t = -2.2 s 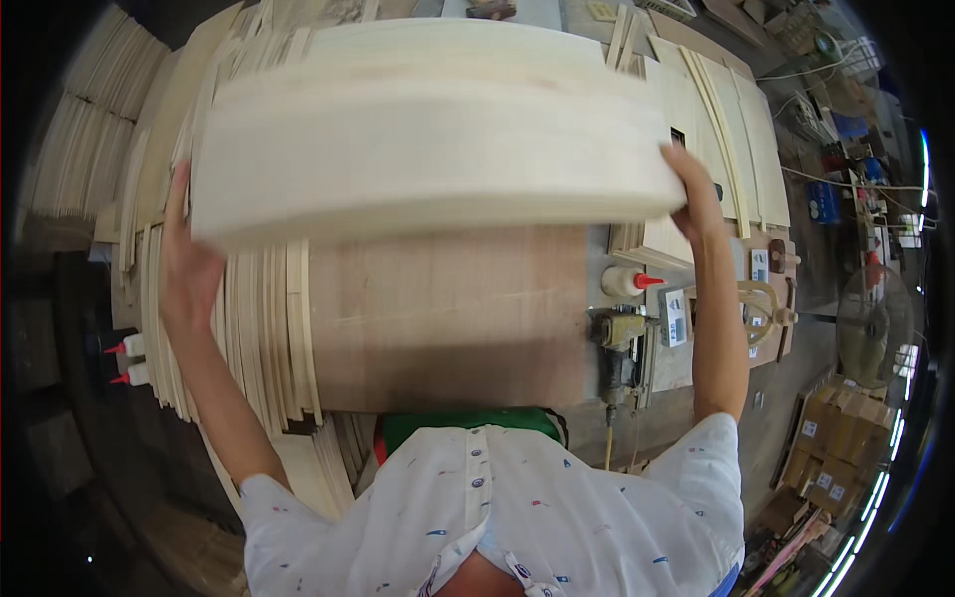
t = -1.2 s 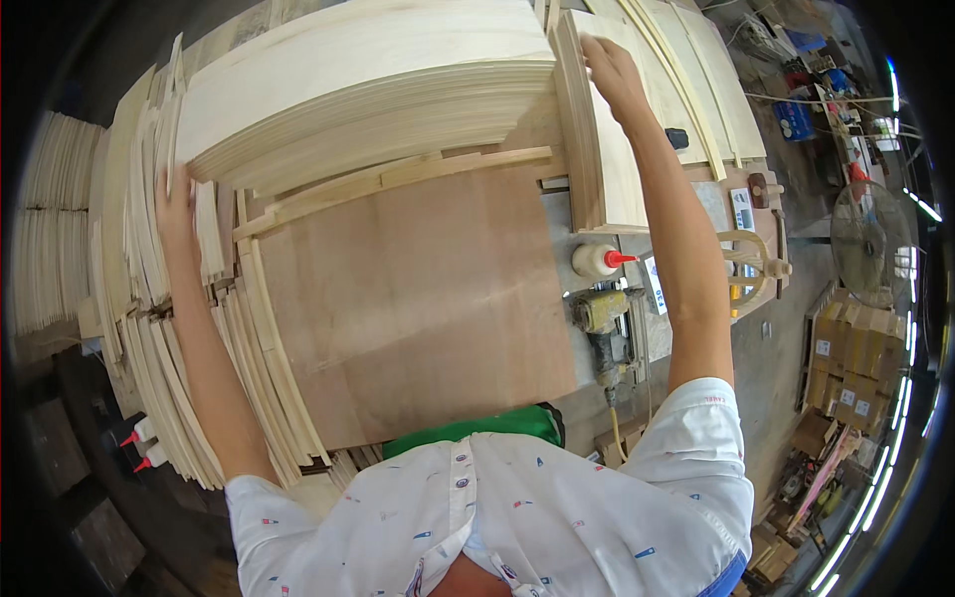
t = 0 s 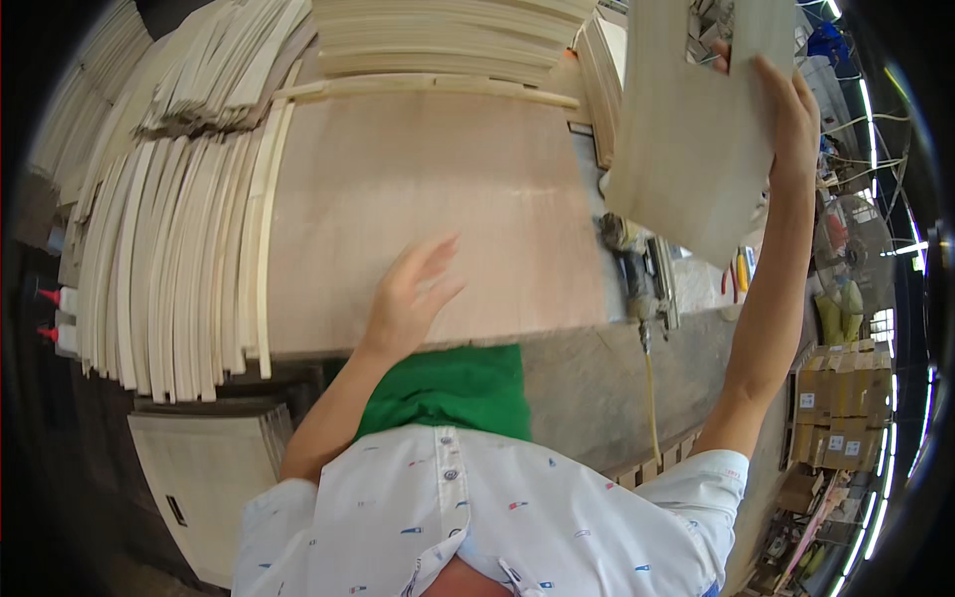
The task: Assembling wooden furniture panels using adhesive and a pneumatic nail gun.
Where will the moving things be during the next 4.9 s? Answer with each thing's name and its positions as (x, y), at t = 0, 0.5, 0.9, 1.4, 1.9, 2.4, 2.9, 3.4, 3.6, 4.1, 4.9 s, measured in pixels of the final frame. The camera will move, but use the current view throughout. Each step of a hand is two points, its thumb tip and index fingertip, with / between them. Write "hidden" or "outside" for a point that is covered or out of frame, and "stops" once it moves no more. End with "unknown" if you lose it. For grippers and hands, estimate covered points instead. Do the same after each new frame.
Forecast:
wooden board with rectangular slot: (698, 97) (487, 264) (389, 290) (436, 99) (396, 104) (397, 300) (429, 252) (388, 367) (440, 203) (435, 189) (394, 125)
left hand: (457, 283)/(448, 239) (366, 317)/(395, 309) (253, 291)/(266, 275) (308, 402)/(310, 389) (331, 415)/(328, 399) (390, 463)/(388, 444) (454, 486)/(460, 464) (445, 469)/(452, 450) (432, 427)/(437, 407) (376, 360)/(373, 347) unknown
right hand: (759, 58)/(737, 50) (671, 232)/(707, 167) (543, 247)/(515, 228) (503, 115)/(485, 101) (431, 104)/(420, 102) (480, 294)/(439, 276) (552, 266)/(508, 246) (528, 351)/(467, 336) (521, 207)/(513, 187) (455, 210)/(456, 172) (410, 162)/(397, 140)

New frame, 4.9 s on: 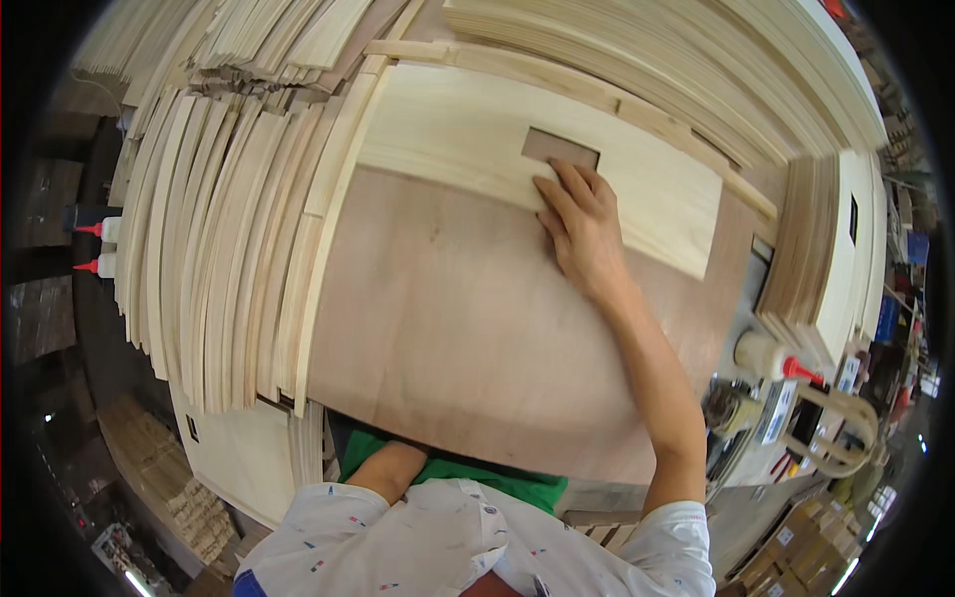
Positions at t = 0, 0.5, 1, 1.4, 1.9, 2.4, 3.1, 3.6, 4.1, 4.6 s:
plain wooden board: hidden hidden hidden hidden hidden hidden hidden hidden (515, 289) (528, 242)
plain wooden board: hidden hidden hidden hidden hidden outside (596, 170) (523, 278) (533, 244) (484, 370)
right hand: (548, 215)/(543, 181) (551, 201)/(550, 173) (585, 270)/(605, 251) (584, 263)/(594, 249) (591, 275)/(592, 263) (876, 126)/(867, 126) unknown

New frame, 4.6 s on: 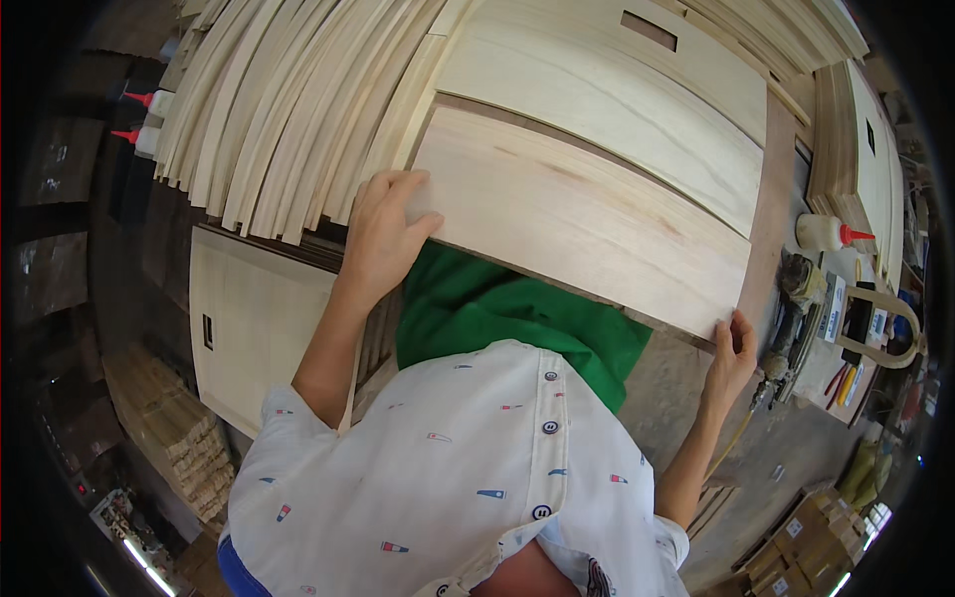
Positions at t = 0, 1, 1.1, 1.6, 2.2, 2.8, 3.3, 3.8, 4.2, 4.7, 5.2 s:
plain wooden board: (582, 213) (581, 223) (585, 215) (588, 234) (602, 224) (579, 223) (576, 214) (584, 216) (574, 214) (578, 212) (570, 205)
left hand: (431, 219)/(420, 175) (426, 237)/(455, 189) (416, 225)/(444, 181) (441, 241)/(462, 171) (465, 115)/(452, 93) (466, 258)/(481, 189) (469, 258)/(478, 195) (528, 156)/(521, 93) (488, 112)/(470, 66) (499, 117)/(481, 80) (486, 262)/(495, 195)
right hand: (724, 323)/(733, 311) (683, 337)/(714, 308) (686, 340)/(716, 309) (712, 323)/(733, 304) (759, 316)/(748, 314) (723, 303)/(725, 295) (708, 290)/(712, 283) (752, 231)/(759, 218) (748, 221)/(753, 209) stops

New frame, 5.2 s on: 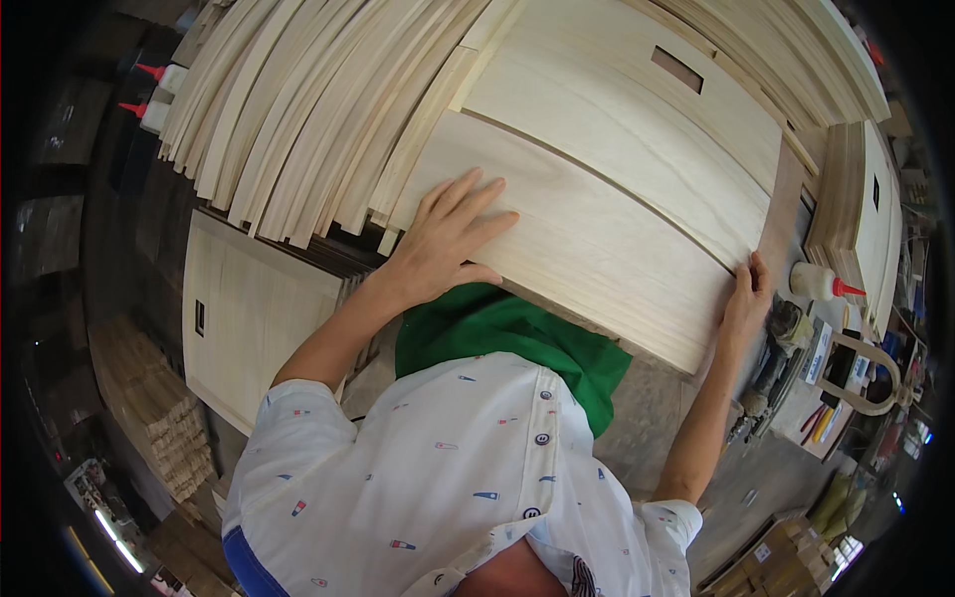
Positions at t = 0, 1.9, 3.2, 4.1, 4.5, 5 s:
plain wooden board: (579, 231) (585, 223) (548, 221) stops
glue bottle with red nozzle: (815, 282) (815, 282) (815, 282) (815, 282) (825, 283) (619, 272)
left hand: (493, 282)/(510, 218) (496, 268)/(502, 217) (579, 102)/(552, 48) (416, 216)/(420, 209) (503, 331)/(514, 304) (629, 304)/(633, 225)
right hand: (746, 267)/(753, 255) (727, 300)/(742, 289) unknown

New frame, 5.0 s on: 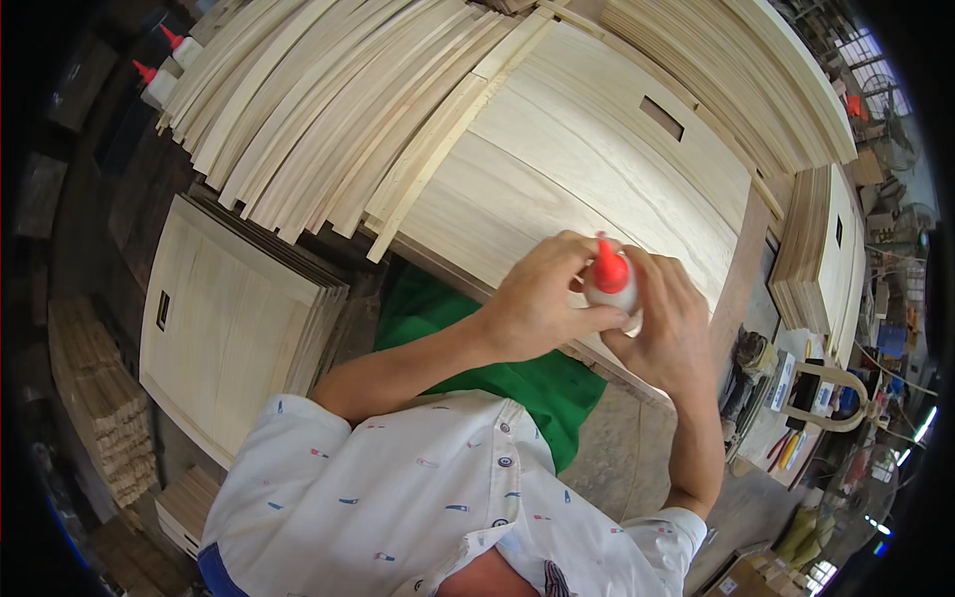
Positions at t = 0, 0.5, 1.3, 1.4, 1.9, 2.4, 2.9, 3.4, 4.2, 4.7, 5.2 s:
glue bottle with red nozzle: (610, 284) (580, 220) (500, 151) (497, 154) (454, 167) (458, 163) (453, 165) (480, 127) (554, 43) (589, 24) (622, 7)
left hand: (614, 319)/(620, 245) (584, 234)/(575, 198) (546, 313)/(570, 254) (548, 311)/(568, 256) (547, 309)/(560, 260) (551, 313)/(559, 261) (544, 309)/(565, 253) (547, 317)/(569, 257) (539, 330)/(565, 265) (539, 335)/(567, 270) (536, 336)/(562, 277)
right hand: (608, 313)/(630, 248) (617, 264)/(628, 212) (587, 153)/(575, 134) (583, 155)/(568, 140) (528, 170)/(531, 147) (516, 175)/(527, 149) (502, 178)/(518, 149) (535, 139)/(547, 118) (592, 55)/(595, 48) (615, 35)/(619, 30) (631, 11)/(638, 7)

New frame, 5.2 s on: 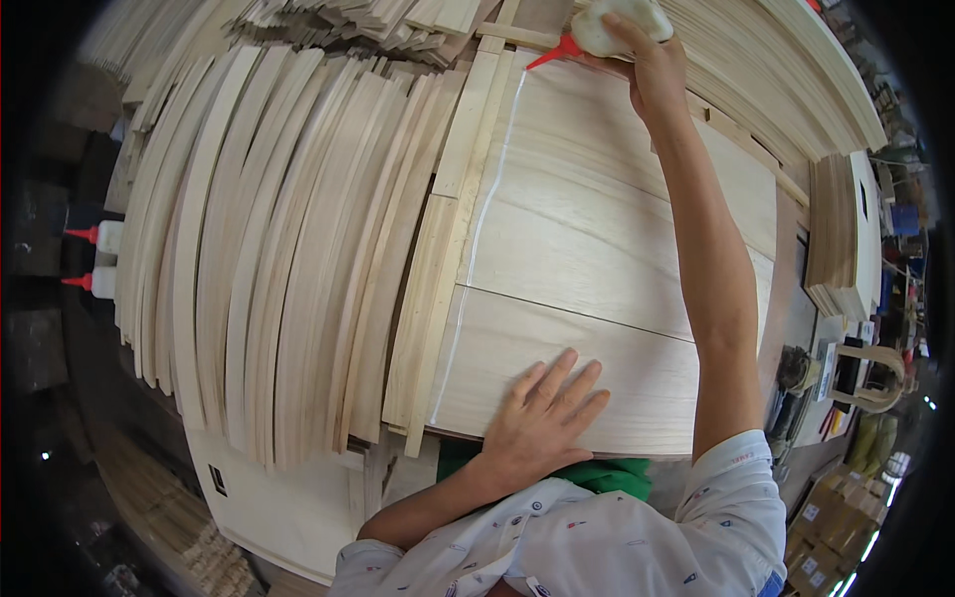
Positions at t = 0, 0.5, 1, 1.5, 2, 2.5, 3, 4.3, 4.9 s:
glue bottle with red nozzle: (612, 27) (608, 25) (702, 69) (785, 144) (820, 188) (821, 215) (820, 256) (806, 371) (785, 434)
left hand: (588, 457)/(604, 399) (585, 457)/(601, 400) (581, 455)/(595, 399) (572, 454)/(576, 395) (559, 455)/(565, 393) (562, 451)/(566, 385) (562, 440)/(571, 374) (559, 427)/(583, 372) (558, 423)/(586, 371)
right hand: (611, 17)/(614, 3) (608, 10)/outside (702, 61)/(712, 45) (785, 138)/(797, 129) (822, 185)/(829, 179) (824, 209)/(827, 205) (826, 249)/(823, 242) (814, 368)/(813, 355) (794, 436)/(796, 418)

